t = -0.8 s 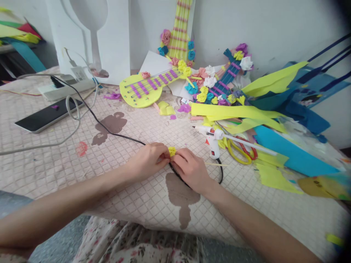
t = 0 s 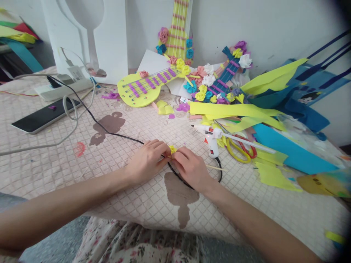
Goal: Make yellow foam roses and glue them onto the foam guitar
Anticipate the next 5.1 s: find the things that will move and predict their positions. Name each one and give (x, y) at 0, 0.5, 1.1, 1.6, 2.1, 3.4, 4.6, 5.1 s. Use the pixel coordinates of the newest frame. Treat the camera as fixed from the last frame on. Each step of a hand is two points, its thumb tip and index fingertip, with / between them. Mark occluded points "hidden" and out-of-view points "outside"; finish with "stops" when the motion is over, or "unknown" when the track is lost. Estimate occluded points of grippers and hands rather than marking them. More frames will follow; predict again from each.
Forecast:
wooden skewer: (209, 167) (209, 167) (210, 167) (211, 171) (211, 171) (250, 179) (217, 145) (217, 145)
white hot glue gun: (211, 137) (211, 137) (211, 137) (211, 137) (211, 137) (211, 137) (220, 148) (205, 153)
left hand: (170, 157)/(169, 157) (171, 158)/(171, 159) (171, 159)/(170, 160) (172, 158)/(169, 160) (174, 159)/(170, 159) (172, 158)/(169, 159) (165, 151)/(169, 154) (166, 150)/(170, 153)
right hand: (173, 160)/(172, 161) (175, 160)/(174, 162) (176, 160)/(176, 163) (175, 161)/(177, 163) (176, 160)/(176, 164) (238, 174)/(233, 168) (211, 162)/(209, 160) (202, 167)/(203, 169)

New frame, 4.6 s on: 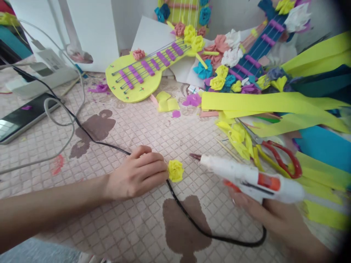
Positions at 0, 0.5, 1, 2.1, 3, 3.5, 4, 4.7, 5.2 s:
white hot glue gun: (255, 183) (228, 197) (221, 197) (225, 199) (237, 152) (238, 156) stops
left hand: (162, 176)/(169, 176) (163, 175)/(170, 176) (164, 175)/(170, 177) (165, 174)/(169, 176) (170, 178)/(170, 177) (171, 177)/(170, 178) (170, 177)/(169, 179) (170, 177)/(176, 161) (170, 178)/(175, 149)
right hand: (233, 193)/(229, 187) (220, 207)/(220, 205) (218, 205)/(213, 204) (218, 205)/(228, 213) (232, 173)/(236, 158) (198, 201)/(193, 181) (179, 184)/(175, 161) (180, 182)/(176, 158) (181, 182)/(181, 155)

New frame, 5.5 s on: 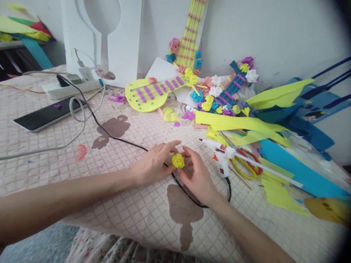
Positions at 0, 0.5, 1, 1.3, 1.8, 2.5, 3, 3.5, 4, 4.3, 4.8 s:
yellow foam rose: (178, 161) (170, 144) (162, 132) (171, 142) (152, 119) (150, 116) (154, 123) (162, 130) (165, 125) (163, 125) (160, 125)
left hand: (173, 166)/(182, 144) (165, 149)/(171, 128) (158, 137)/(159, 116) (166, 148)/(170, 125) (152, 124)/(150, 104) (149, 122)/(145, 102) (151, 128)/(150, 107) (158, 134)/(161, 115) (164, 128)/(165, 114) (161, 128)/(162, 115) (159, 129)/(159, 115)
right hand: (181, 169)/(183, 147) (184, 170)/(181, 157) (177, 176)/(172, 177) (189, 159)/(186, 152) (180, 167)/(177, 170) (186, 165)/(179, 155) (178, 174)/(169, 167) (181, 175)/(172, 165) (182, 178)/(173, 172) (181, 178)/(173, 174) (212, 180)/(210, 180)

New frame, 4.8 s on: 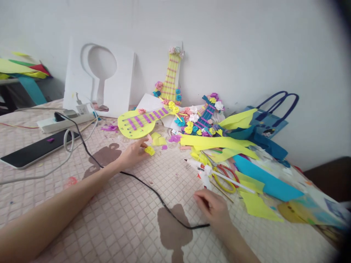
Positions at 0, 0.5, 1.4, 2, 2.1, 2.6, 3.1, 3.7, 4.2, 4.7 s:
yellow foam rose: (150, 150) (149, 150) (147, 153) (146, 151) (145, 150) (146, 152) (147, 152) (158, 165) (162, 175) (161, 175)
white hot glue gun: (203, 172) (201, 170) (192, 164) (191, 165) (191, 165) (191, 165) (191, 165) (192, 166) (193, 166) (198, 166)
left hand: (149, 154)/(148, 141) (147, 152)/(148, 140) (146, 156)/(146, 142) (144, 154)/(144, 140) (144, 154)/(144, 140) (144, 156)/(146, 141) (146, 156)/(145, 142) (154, 169)/(158, 153) (157, 180)/(164, 166) (152, 159)/(155, 156)
right hand: (197, 197)/(195, 198) (200, 178)/(200, 176) (193, 176)/(194, 169) (195, 192)/(202, 201) (192, 190)/(200, 199) (172, 195)/(174, 201) (206, 182)/(206, 183) (194, 175)/(194, 173) (193, 176)/(194, 174) (198, 175)/(200, 177)

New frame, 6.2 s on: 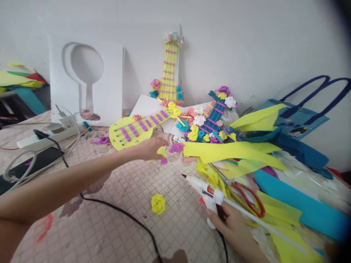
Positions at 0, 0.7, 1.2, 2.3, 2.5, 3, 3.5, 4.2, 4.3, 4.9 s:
white hot glue gun: (210, 196) (210, 197) (209, 197) (209, 197) (209, 197) (207, 198) (207, 199) (205, 198) (206, 196) (219, 204)
yellow foam guitar with purple frets: (139, 128) (139, 128) (139, 128) (139, 128) (139, 128) (139, 128) (139, 128) (142, 127) (142, 126) (130, 123)
small purple paper scrap: hidden hidden (176, 147) (177, 148) (176, 147) (161, 133) (162, 116) hidden hidden hidden
left hand: (163, 154)/(169, 144) (169, 151)/(169, 150) (174, 151)/(175, 151) (176, 152)/(178, 150) (176, 151)/(176, 151) (162, 134)/(161, 134) (163, 120)/(163, 120) (158, 116)/(157, 116) (159, 117)/(157, 117) (151, 110)/(151, 113)
right hand: (207, 209)/(206, 205) (207, 211)/(204, 202) (206, 211)/(204, 203) (206, 211)/(205, 208) (207, 211)/(206, 209) (205, 211)/(204, 208) (204, 214)/(202, 206) (203, 215)/(198, 205) (204, 213)/(201, 204) (214, 218)/(211, 217)

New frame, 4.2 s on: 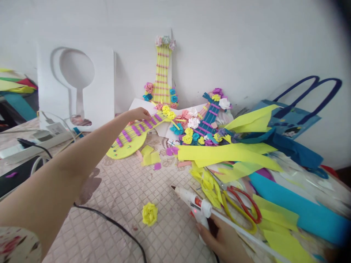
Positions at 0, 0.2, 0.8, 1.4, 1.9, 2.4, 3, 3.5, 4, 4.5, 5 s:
white hot glue gun: (199, 206) (200, 205) (211, 209) (220, 224) (214, 212) (213, 213) (196, 209) (185, 186) (177, 172) (170, 166) (169, 166)
yellow foam guitar with purple frets: (135, 131) (135, 131) (120, 129) (120, 169) (113, 166) stops
small purple paper scrap: hidden hidden hidden hidden (147, 185) (145, 186) (142, 177) (146, 178) (147, 175) stops
left hand: (152, 120)/(150, 120) (152, 121)/(151, 121) (143, 114)/(143, 117) (143, 163)/(140, 162) (146, 186)/(145, 186) (143, 187)/(144, 187) (140, 178)/(141, 178) (146, 181)/(146, 180) (144, 180)/(146, 176) (144, 179)/(147, 177) (145, 182)/(149, 179)
right hand: (198, 224)/(193, 212) (198, 222)/(195, 212) (207, 227)/(206, 227) (217, 251)/(212, 250) (210, 234)/(213, 241) (210, 234)/(220, 246) (192, 226)/(194, 235) (181, 200)/(186, 208) (173, 186)/(174, 185) (170, 179)/(172, 180) (169, 177)/(173, 177)

